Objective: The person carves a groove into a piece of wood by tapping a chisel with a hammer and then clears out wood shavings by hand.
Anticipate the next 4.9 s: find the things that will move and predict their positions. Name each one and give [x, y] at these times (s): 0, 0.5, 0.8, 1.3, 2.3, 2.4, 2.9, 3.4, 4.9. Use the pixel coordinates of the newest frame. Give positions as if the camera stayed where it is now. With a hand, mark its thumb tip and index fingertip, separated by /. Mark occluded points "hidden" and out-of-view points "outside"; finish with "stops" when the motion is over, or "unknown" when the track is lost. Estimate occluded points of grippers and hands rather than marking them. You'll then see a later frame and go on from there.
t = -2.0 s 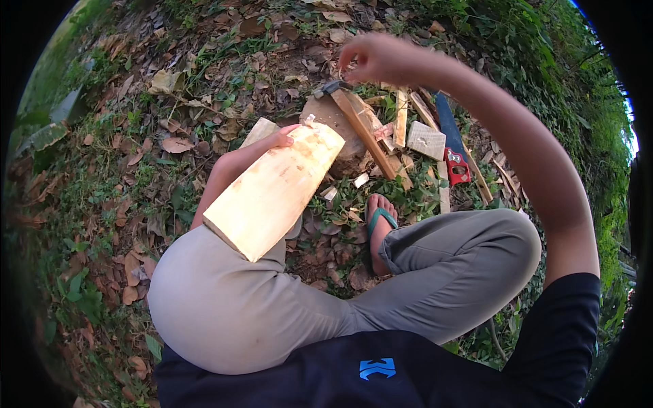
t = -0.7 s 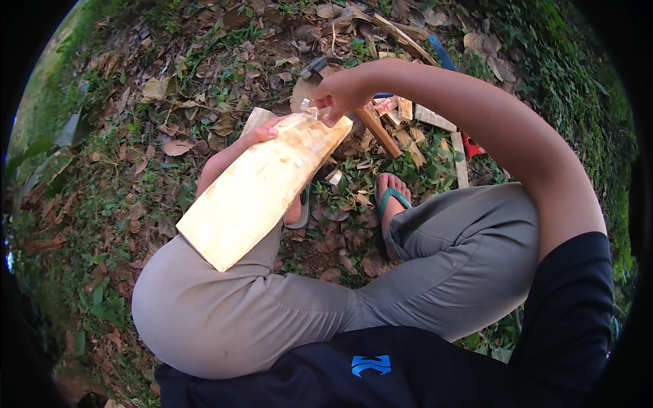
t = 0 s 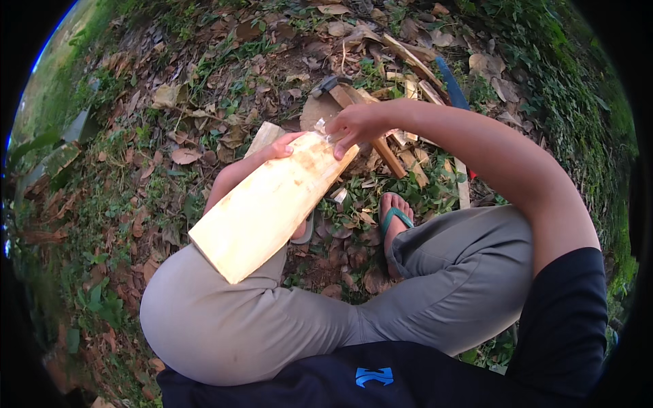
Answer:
pale wooden plank with a groove: [278, 201] [276, 201] [277, 200] [278, 200] [281, 188] [279, 189] [284, 108] [310, 151] [322, 158]
blue-handled chisel: hidden hidden hidden [398, 141] [400, 139] [392, 141] [394, 39] [375, 90] hidden
left hand: [288, 157]/[304, 142] [287, 148]/[306, 140] [287, 145]/[308, 141] [287, 145]/[311, 146] [265, 146]/[301, 156] [258, 149]/[296, 159] [267, 121]/[281, 128] [322, 188]/[323, 187] [314, 160]/[304, 149]
right hand: [336, 163]/[338, 141] [333, 161]/[339, 148] [323, 150]/[344, 146] [321, 142]/[355, 139] [323, 129]/[344, 136] [318, 123]/[340, 134] [285, 36]/[296, 43] [289, 115]/[295, 116] [368, 144]/[389, 130]

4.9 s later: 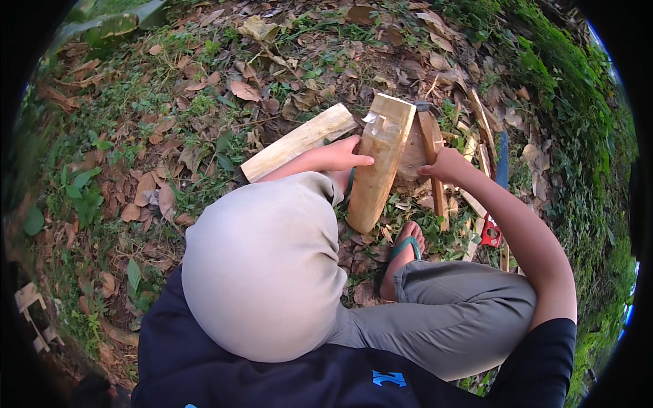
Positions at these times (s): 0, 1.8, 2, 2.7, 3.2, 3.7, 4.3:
pale wooden plank with a groove: [380, 163] [374, 165] [374, 165] [387, 153] [443, 151] [432, 155] [476, 160]
claw hammer with wooden handle: [435, 161] [360, 156] [338, 157] [326, 157] [310, 150] [320, 148] [355, 125]
blue-handled chisel: hidden hidden hidden [442, 173] [497, 136] [475, 129] [445, 119]
left hand: [372, 161]/[363, 146] [358, 130]/[363, 139] [357, 131]/[363, 138] [335, 124]/[356, 131] [314, 113]/[313, 125] [325, 110]/[323, 123] [366, 89]/[362, 102]
right hand: [422, 173]/[443, 170] [366, 161]/[377, 163] [386, 138]/[400, 134] [394, 130]/[402, 110] [433, 122]/[416, 94] [404, 125]/[397, 116] [449, 45]/[446, 53]

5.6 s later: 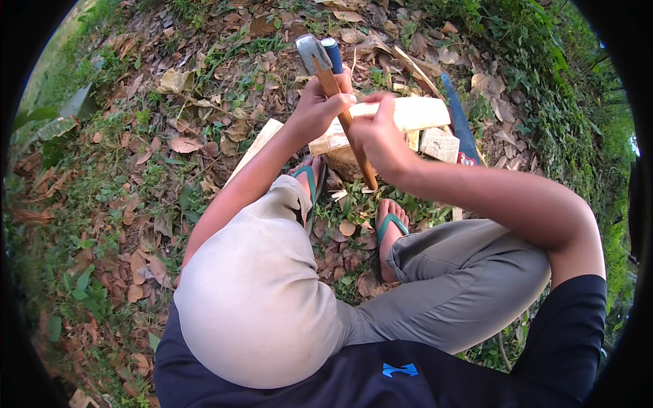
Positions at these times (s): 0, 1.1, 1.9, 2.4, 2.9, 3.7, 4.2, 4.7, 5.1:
claw hammer with wooden handle: [342, 110] [488, 103] [487, 110] [468, 69] [373, 45] [408, 50] [397, 38] [373, 49] [380, 58]
blue-handled chisel: [335, 65] [316, 95] [321, 113] [324, 112] [315, 114] stops
left hand: [355, 99]/[344, 102] [309, 59]/[321, 50] [317, 98]/[321, 80] [323, 104]/[332, 99] [326, 108]/[324, 104] [319, 101]/[316, 98] [320, 103]/[315, 100] stops
right hand: [352, 119]/[362, 107] [450, 59]/[467, 73] [439, 72]/[462, 79] [432, 64]/[449, 82] [429, 96]/[433, 79] [436, 84]/[446, 80] [428, 78]/[431, 51] [413, 92]/[406, 72] [411, 90]/[406, 69]

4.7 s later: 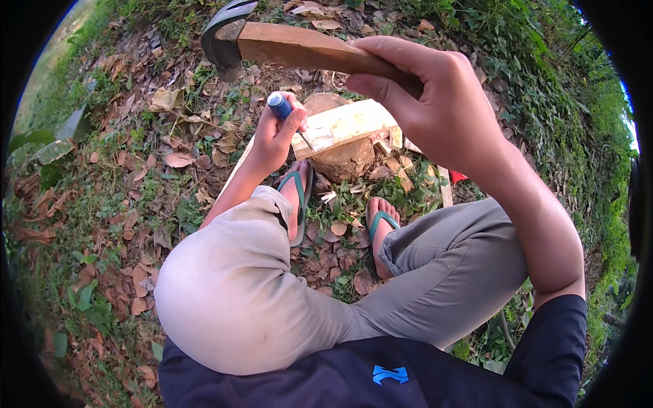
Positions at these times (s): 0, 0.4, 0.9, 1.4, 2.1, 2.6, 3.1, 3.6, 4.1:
claw hammer with wooden handle: [326, 54] [335, 61] [373, 44] [410, 65] [401, 73] [367, 113] [393, 94] [387, 90] [398, 78]
blue-handled chisel: [291, 119] [289, 122] [290, 121] [276, 122] [257, 118] [204, 110] [273, 118] [293, 122] [307, 120]
left hand: [301, 112]/[295, 108] [298, 112]/[294, 110] [298, 112]/[293, 110] [281, 101]/[281, 114] [264, 95]/[259, 107] [184, 87]/[190, 100] [281, 97]/[274, 108] [312, 109]/[305, 117] [333, 120]/[323, 124]
right hand: [365, 86]/[360, 70] [364, 85]/[362, 67] [377, 58]/[384, 62] [392, 51]/[393, 64] [386, 73]/[403, 88] [369, 123]/[367, 108] [380, 93]/[380, 91] [373, 87]/[373, 88] [382, 74]/[383, 80]

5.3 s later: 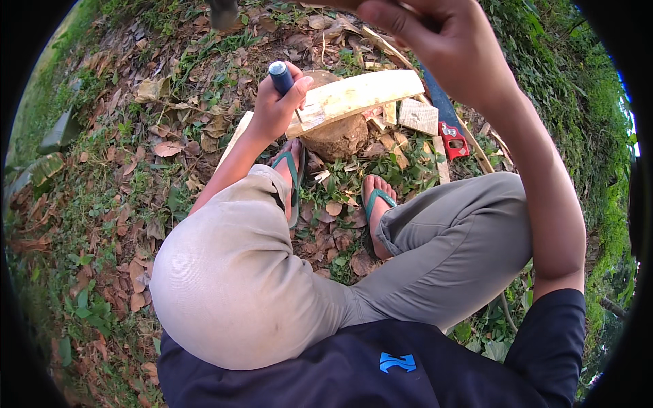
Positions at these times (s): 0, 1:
claw hammer with wooden handle: [342, 3] [345, 17]
right hand: [366, 10]/outside [370, 35]/[361, 8]

